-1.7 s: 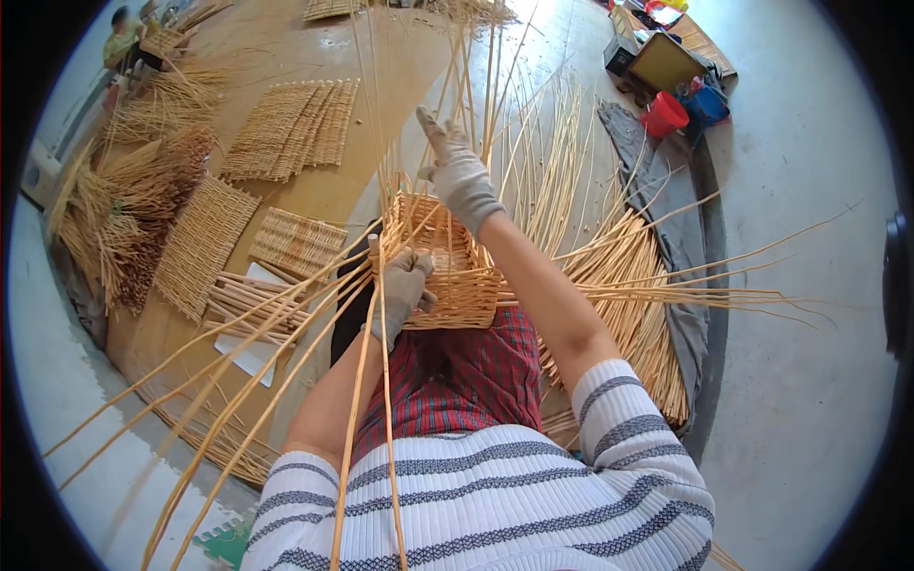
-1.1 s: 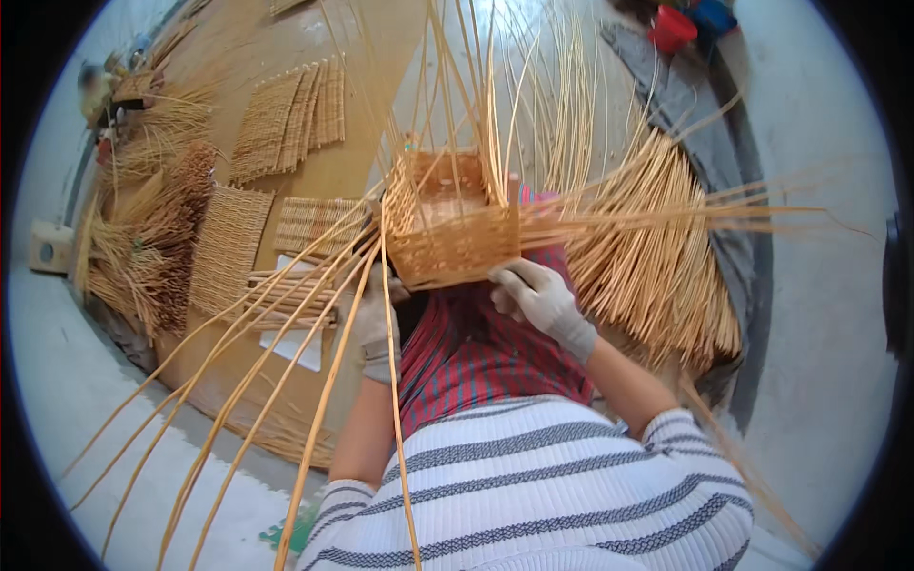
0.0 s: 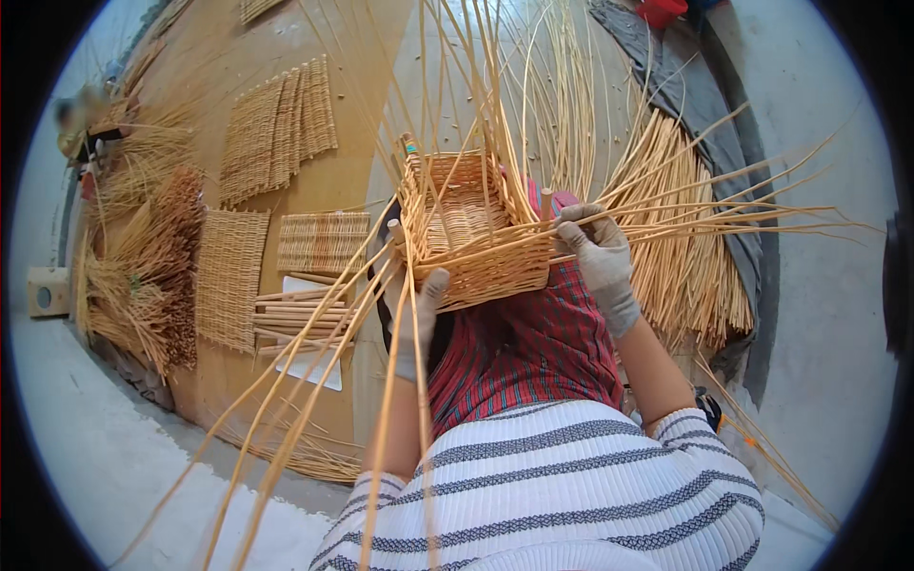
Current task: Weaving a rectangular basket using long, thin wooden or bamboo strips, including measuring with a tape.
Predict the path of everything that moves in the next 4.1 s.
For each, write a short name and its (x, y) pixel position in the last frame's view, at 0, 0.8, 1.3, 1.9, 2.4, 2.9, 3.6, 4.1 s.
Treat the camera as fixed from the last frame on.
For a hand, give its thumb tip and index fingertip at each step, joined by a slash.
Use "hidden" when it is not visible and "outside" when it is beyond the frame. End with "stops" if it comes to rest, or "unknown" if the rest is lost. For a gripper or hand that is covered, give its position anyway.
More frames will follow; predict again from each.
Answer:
left hand: (447, 272)/(397, 236) (434, 248)/(406, 230) (503, 223)/(500, 230) (430, 296)/(404, 264) (426, 291)/(392, 261) (426, 286)/(395, 259) (448, 258)/(442, 231) (461, 223)/(464, 221)
right hand: (564, 227)/(565, 219) (571, 242)/(563, 228) (532, 163)/(546, 143) (399, 204)/(428, 168) (355, 191)/(377, 173) (412, 198)/(423, 145) (553, 226)/(557, 216) (581, 215)/(584, 192)

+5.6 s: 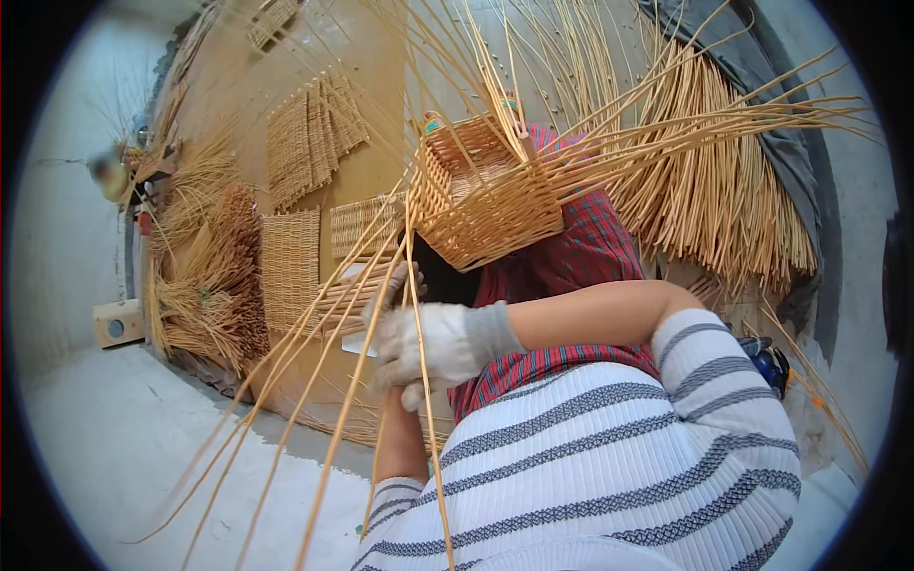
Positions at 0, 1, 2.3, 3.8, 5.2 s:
left hand: (402, 288)/(393, 268) (460, 209)/(421, 203) (498, 171)/(490, 166) (502, 207)/(473, 179) (440, 246)/(428, 221)
right hand: (421, 367)/(414, 359) (534, 157)/(528, 145) (590, 55)/(588, 45) (514, 135)/(517, 109) (541, 144)/(537, 138)

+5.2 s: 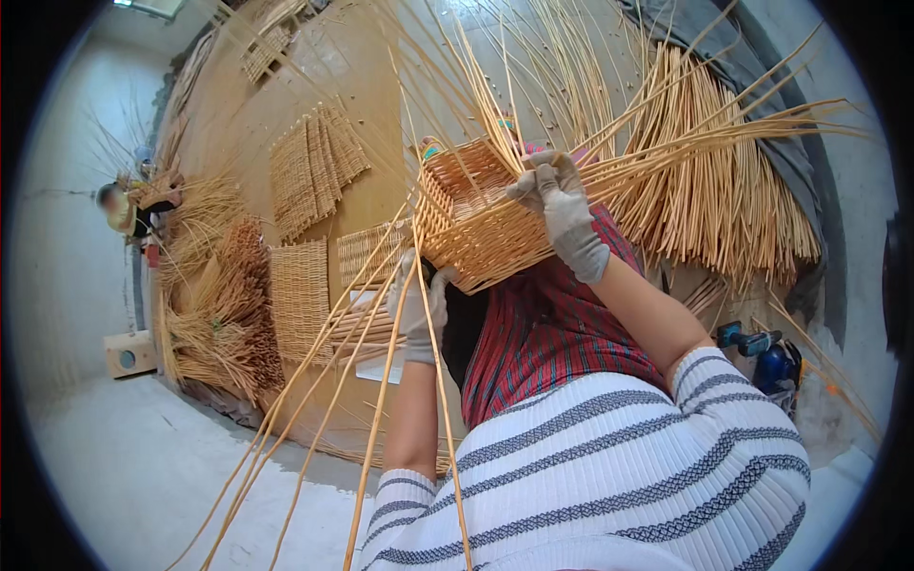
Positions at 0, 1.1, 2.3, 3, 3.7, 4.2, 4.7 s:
left hand: (446, 272)/(433, 248) (411, 292)/(397, 282) (462, 231)/(426, 220) (462, 251)/(442, 237) (434, 247)/(416, 245) (420, 275)/(398, 268) (423, 296)/(397, 281)
right hand: (537, 165)/(533, 160) (435, 370)/(415, 356) (538, 185)/(531, 176) (568, 165)/(571, 151) (487, 259)/(466, 259) (426, 358)/(398, 340) (412, 372)/(372, 370)

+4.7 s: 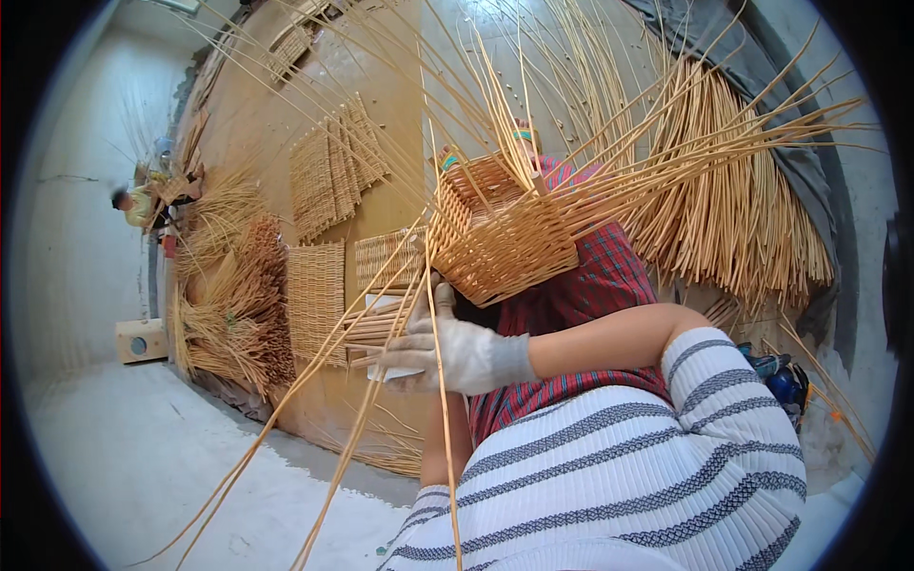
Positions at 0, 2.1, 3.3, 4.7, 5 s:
left hand: (437, 307)/(411, 291) (402, 245)/(431, 239) (509, 196)/(508, 206) (495, 163)/(483, 141) (505, 234)/(490, 218)
right hand: (421, 382)/(383, 379) (536, 188)/(527, 185) (540, 106)/(532, 88) (524, 189)/(538, 155) (514, 166)/(526, 140)

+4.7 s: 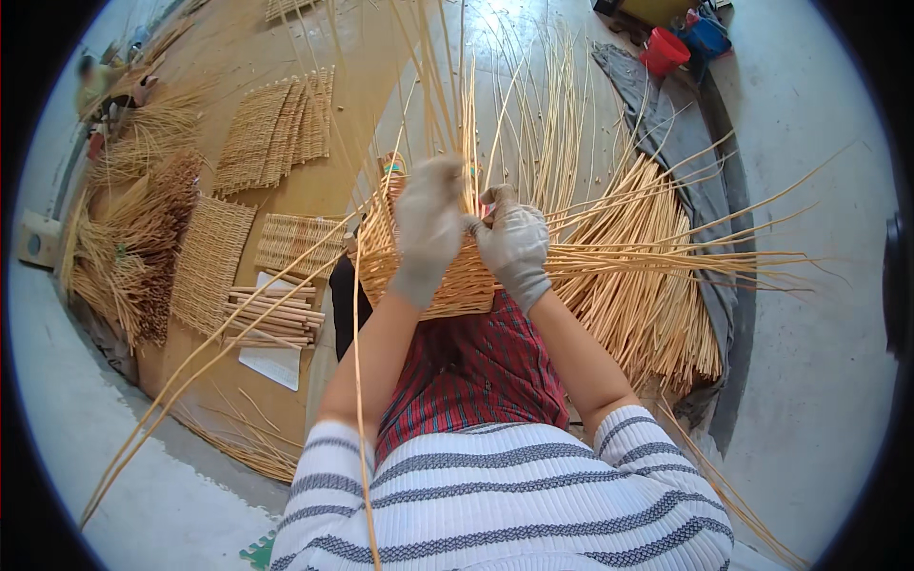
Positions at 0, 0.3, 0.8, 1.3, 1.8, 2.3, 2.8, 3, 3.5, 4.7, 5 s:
left hand: (457, 188)/(455, 164) (440, 258)/(434, 238) (379, 278)/(352, 251) (381, 281)/(357, 255) (381, 280)/(359, 257) (388, 280)/(365, 252) (421, 226)/(426, 233) (429, 237)/(427, 233) (349, 285)/(332, 262) (372, 227)/(363, 231) (405, 260)/(388, 253)
right hand: (466, 222)/(491, 195) (468, 197)/(488, 178) (362, 168)/(382, 156) (355, 193)/(357, 156) (356, 190)/(362, 150) (484, 212)/(472, 208) (429, 148)/(414, 104) (490, 192)/(483, 171) (419, 277)/(410, 234) (404, 157)/(420, 100) (529, 234)/(534, 230)

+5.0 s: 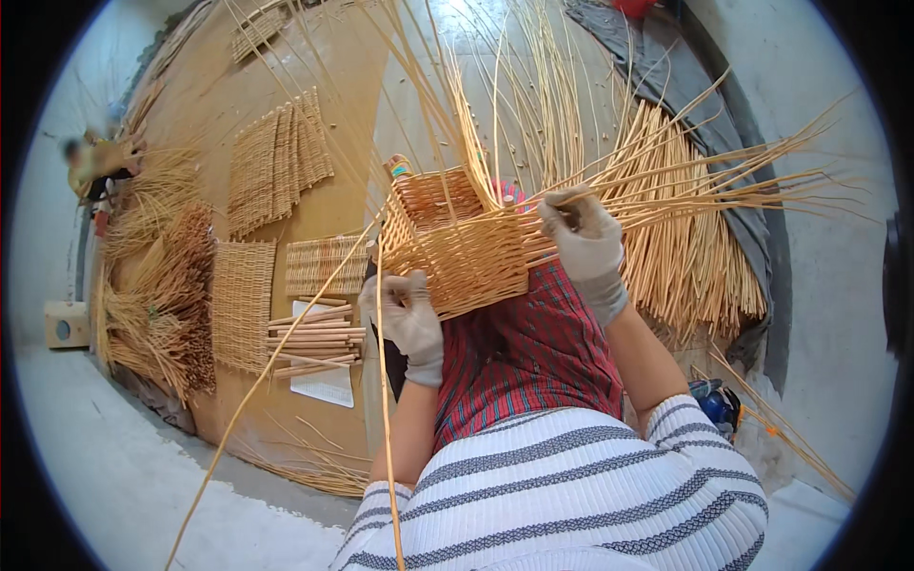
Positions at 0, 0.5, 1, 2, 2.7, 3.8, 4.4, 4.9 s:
rectangular wicker basket with long loose strips: (454, 240) (449, 241) (456, 237) (449, 243) (463, 248) (460, 248) (465, 247) (473, 245)
left hand: (429, 262)/(411, 258) (456, 265)/(442, 234) (393, 262)/(378, 244) (414, 257)/(415, 229) (411, 267)/(407, 251) (384, 223)/(391, 221) (364, 243)/(371, 220) (404, 252)/(390, 218)
right hand: (547, 209)/(551, 204) (506, 187)/(507, 175) (359, 307)/(325, 293) (475, 312)/(447, 308) (375, 265)/(377, 276) (332, 189)/(305, 184) (527, 185)/(519, 180) (498, 129)/(490, 116)

